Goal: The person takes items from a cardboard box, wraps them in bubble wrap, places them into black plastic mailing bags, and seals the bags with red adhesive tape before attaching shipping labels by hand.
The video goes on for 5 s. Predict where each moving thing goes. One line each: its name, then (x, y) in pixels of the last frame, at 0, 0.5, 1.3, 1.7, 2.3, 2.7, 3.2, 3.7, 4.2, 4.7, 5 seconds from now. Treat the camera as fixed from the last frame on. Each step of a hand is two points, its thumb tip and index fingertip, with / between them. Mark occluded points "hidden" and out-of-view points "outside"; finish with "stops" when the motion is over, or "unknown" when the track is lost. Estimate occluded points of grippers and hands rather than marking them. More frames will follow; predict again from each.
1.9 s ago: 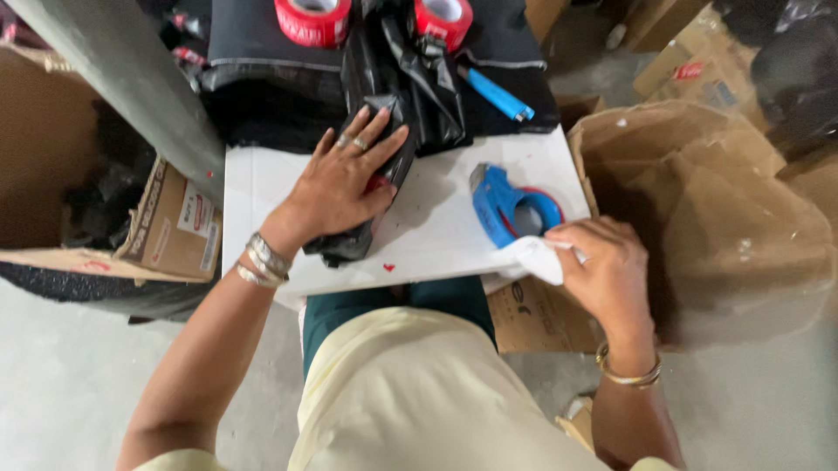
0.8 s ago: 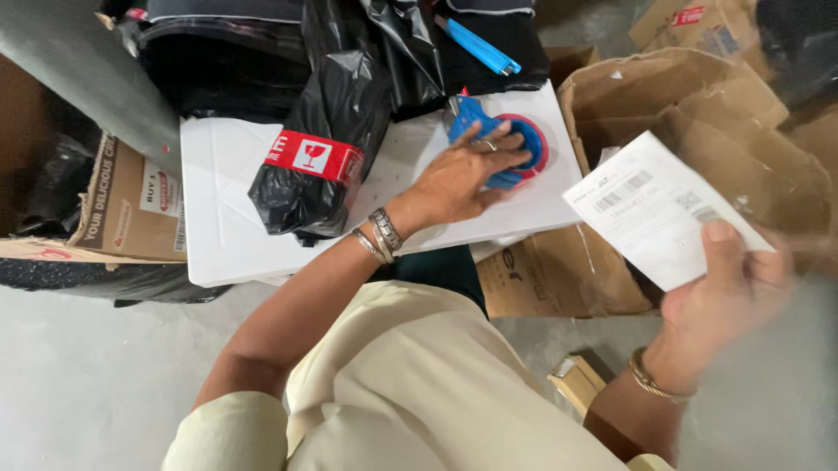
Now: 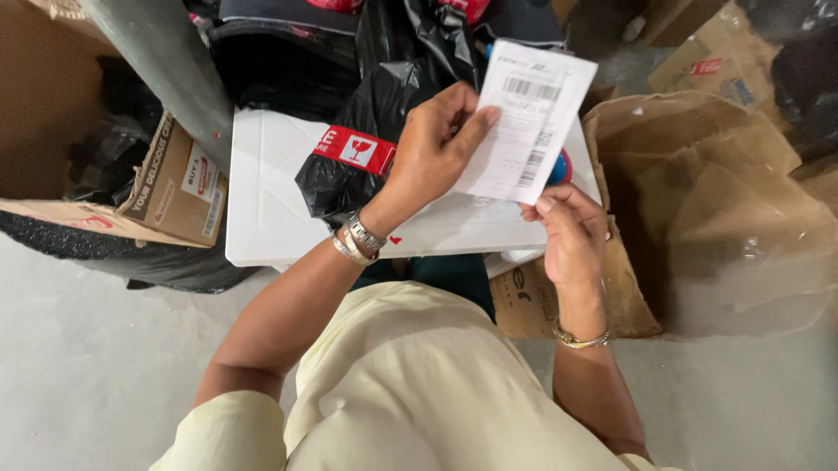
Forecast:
black wrapped parcel with red fragile tape: (359, 147) (359, 147) (359, 147) (359, 147) (359, 147) (359, 147) (359, 147) (359, 147) (359, 147) (359, 147) (373, 158)
printed white shipping label: (524, 123) (504, 128) (520, 225) (516, 197) (526, 193) (511, 193) (492, 143) (496, 208) (414, 130) (409, 142) (419, 139)
white label backing paper: hidden hidden hidden hidden hidden hidden (597, 154) (644, 260) (492, 243) (466, 220) (466, 220)
left hand: (495, 111)/(478, 124) (481, 112)/(471, 129) (506, 229)/(503, 224) (456, 177)/(458, 188) (484, 217)/(490, 205) (490, 181)/(477, 188) (445, 161)/(442, 166) (422, 152)/(448, 169) (381, 103)/(389, 76) (361, 116)/(371, 96) (421, 166)/(424, 116)
right hand: (546, 198)/(539, 197) (533, 210)/(523, 206) (524, 238)/(527, 234) (572, 246)/(563, 243) (521, 218)/(529, 223) (523, 226)/(529, 235) (592, 203)/(592, 203) (644, 234)/(633, 233) (507, 230)/(514, 233) (484, 209)/(487, 211) (477, 213)/(485, 212)

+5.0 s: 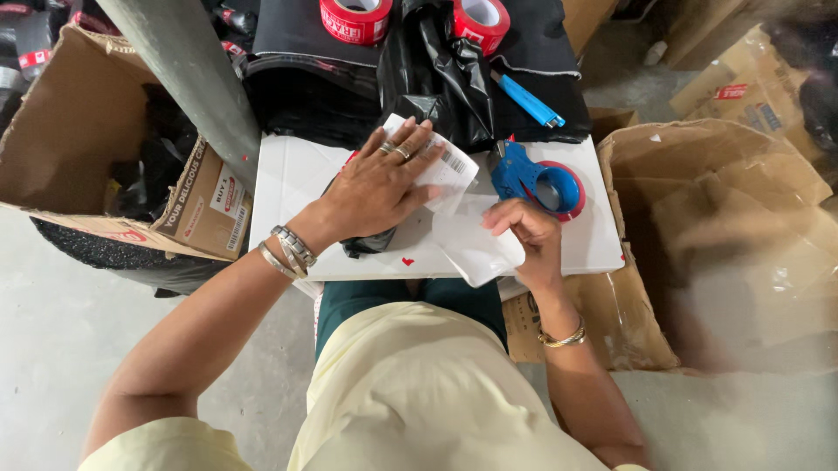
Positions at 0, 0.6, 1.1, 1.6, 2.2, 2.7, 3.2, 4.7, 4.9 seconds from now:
black wrapped parcel with red fragile tape: (386, 183) (383, 188) (321, 164) (318, 160) (268, 168) (220, 159) (101, 188) hidden hidden
printed white shipping label: (432, 162) (410, 153) (339, 124) (345, 115) (332, 117) (320, 120) (195, 148) hidden hidden
white label backing paper: (477, 241) (454, 227) (389, 189) (413, 176) (396, 212) (465, 209) (423, 237) (437, 227) (455, 231)
left hand: (434, 188)/(437, 140) (382, 199)/(409, 116) (308, 160)/(335, 113) (365, 149)/(372, 109) (371, 167)/(365, 109) (366, 190)/(332, 119) (253, 244)/(191, 184) unknown
right hand: (488, 233)/(495, 232) (474, 211)/(480, 214) (413, 170)/(415, 178) (453, 154)/(455, 151) (393, 202)/(396, 166) (491, 188)/(479, 178) (444, 214)/(430, 208) (462, 208)/(443, 203) (487, 234)/(456, 211)

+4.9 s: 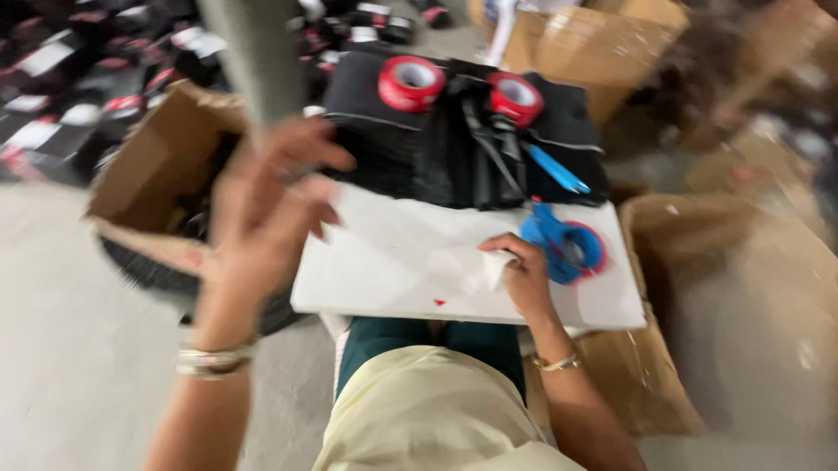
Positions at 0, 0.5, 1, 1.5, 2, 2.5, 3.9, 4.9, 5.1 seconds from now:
white label backing paper: (482, 268) (533, 228) (705, 126) hidden hidden hidden hidden hidden hidden
small cardboard box with bubble-wrapped item: hidden hidden hidden hidden hidden hidden (780, 142) (435, 169) (437, 182)
white shipping label sheet: hidden hidden hidden hidden hidden hidden (696, 145) (437, 214) (439, 228)
left hand: (327, 191)/(313, 131) (518, 227)/(515, 233) (545, 275)/(555, 255) (547, 278)/(556, 274) (665, 318)/(673, 301) (659, 316)/(663, 302) (649, 269)/(631, 163) (437, 205)/(419, 150) (453, 178)/(459, 158)
right hand: (513, 273)/(484, 250) (552, 260)/(552, 221) (713, 123)/(719, 116) (715, 197)/(711, 198) (689, 314)/(687, 319) (658, 344)/(660, 350) outside (521, 237)/(517, 228) (475, 249)/(475, 231)

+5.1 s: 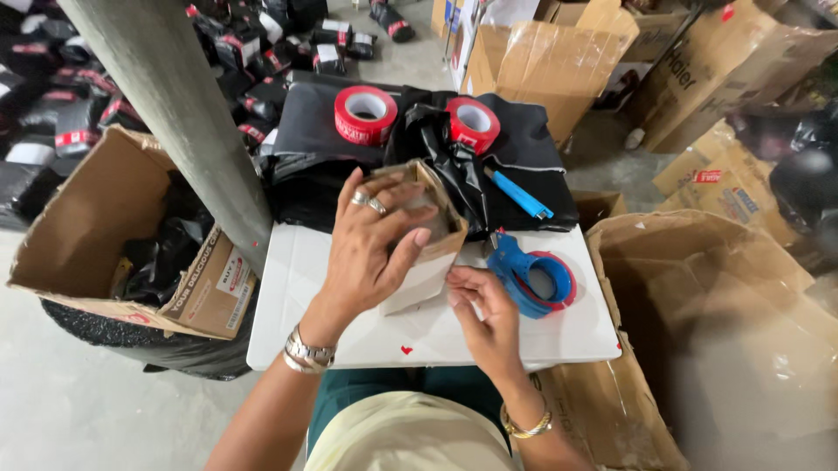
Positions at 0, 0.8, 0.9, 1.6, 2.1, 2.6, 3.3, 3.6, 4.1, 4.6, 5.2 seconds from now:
white shipping label sheet: (416, 284) (416, 287) (417, 288) (553, 426) (519, 332) (517, 331) (517, 351) (522, 360) stops
blue utility knife: (519, 195) (519, 195) (519, 195) (519, 195) (519, 195) (519, 195) (519, 195) (521, 191) (557, 256) stops
black plastic mailing bag: hidden hidden hidden hidden hidden hidden hidden hidden hidden (520, 193) (522, 169)
left hand: (429, 232)/(435, 210) (418, 239)/(432, 221) (417, 238)/(431, 221) (411, 231)/(424, 213) (413, 273)/(407, 249) (483, 422)/(489, 350) (493, 388)/(494, 318) (489, 387)/(491, 323) (487, 386)/(487, 329) (488, 387)/(488, 335) (487, 382)/(489, 346)
right hand: (456, 294)/(455, 275) (437, 285)/(444, 281) (433, 287)/(447, 293) (569, 375)/(566, 380) (551, 340)/(547, 324) (530, 367)/(529, 364) (582, 257)/(596, 240) (533, 213)/(540, 192) (558, 217)/(556, 207) (525, 184)/(527, 184) (554, 151)/(539, 143)

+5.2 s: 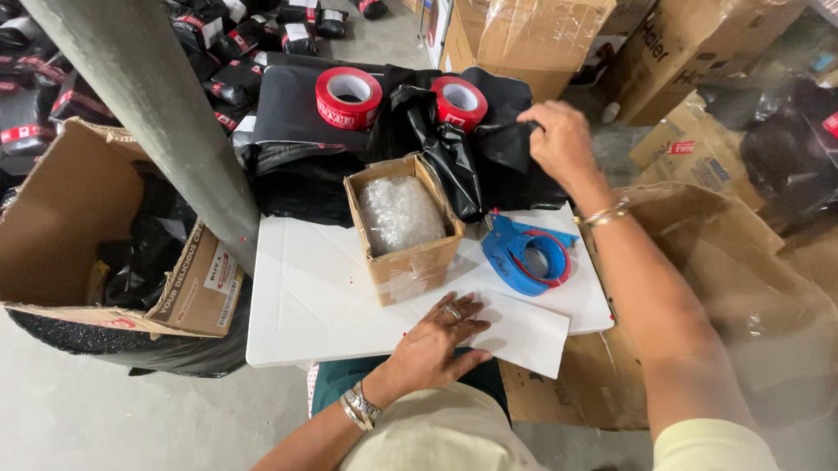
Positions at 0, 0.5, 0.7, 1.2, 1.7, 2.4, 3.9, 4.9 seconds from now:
black plastic mailing bag: (508, 147) (509, 253) (624, 263) (386, 386) (401, 368) (433, 357) (380, 264) (417, 250)
left hand: (487, 360)/(486, 325) (525, 331)/(449, 198) (512, 320)/(506, 283) (268, 276)/(267, 268) (368, 340)/(367, 308) (370, 309)/(374, 313) (336, 192)/(339, 184) (356, 203)/(358, 194)
right hand: (539, 127)/(524, 119) (545, 307)/(533, 263) (562, 331)/(551, 295) (578, 291)/(579, 276) (466, 297)/(452, 282) (549, 309)/(538, 307) (450, 192)/(433, 180) (455, 235)/(459, 199)

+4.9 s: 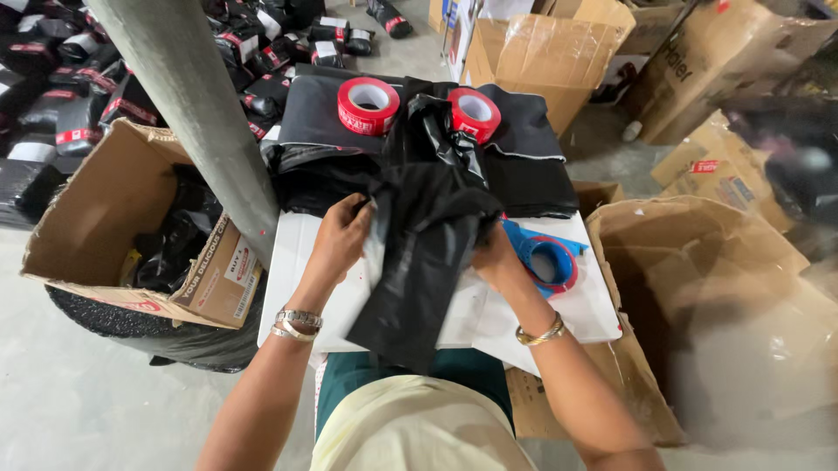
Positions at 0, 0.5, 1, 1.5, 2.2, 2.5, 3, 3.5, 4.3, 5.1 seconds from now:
small cardboard box with bubble-wrapped item: (412, 285) (412, 285) (412, 285) (412, 285) (412, 285) (412, 285) (412, 285) (427, 288) (451, 292) (429, 402)
black plastic mailing bag: (422, 255) (404, 254) (420, 134) (442, 133) (470, 223) (412, 237) (374, 217) (409, 224) (431, 389) (506, 389)
left hand: (365, 209)/(367, 201) (340, 229)/(351, 216) (360, 224)/(363, 230) (351, 242)/(361, 270) (353, 228)/(371, 266) (356, 236)/(371, 253) (371, 253)/(362, 254) (361, 278)/(360, 274) (361, 304)/(334, 269) (336, 460)/(348, 422)
right hand: (459, 243)/(464, 209) (488, 241)/(493, 186) (496, 114)/(507, 118) (474, 224)/(469, 221) (470, 241)/(461, 228) (469, 249)/(454, 231) (463, 256)/(453, 240) (454, 274)/(457, 275) (543, 281)/(570, 282) (622, 355)/(599, 343)

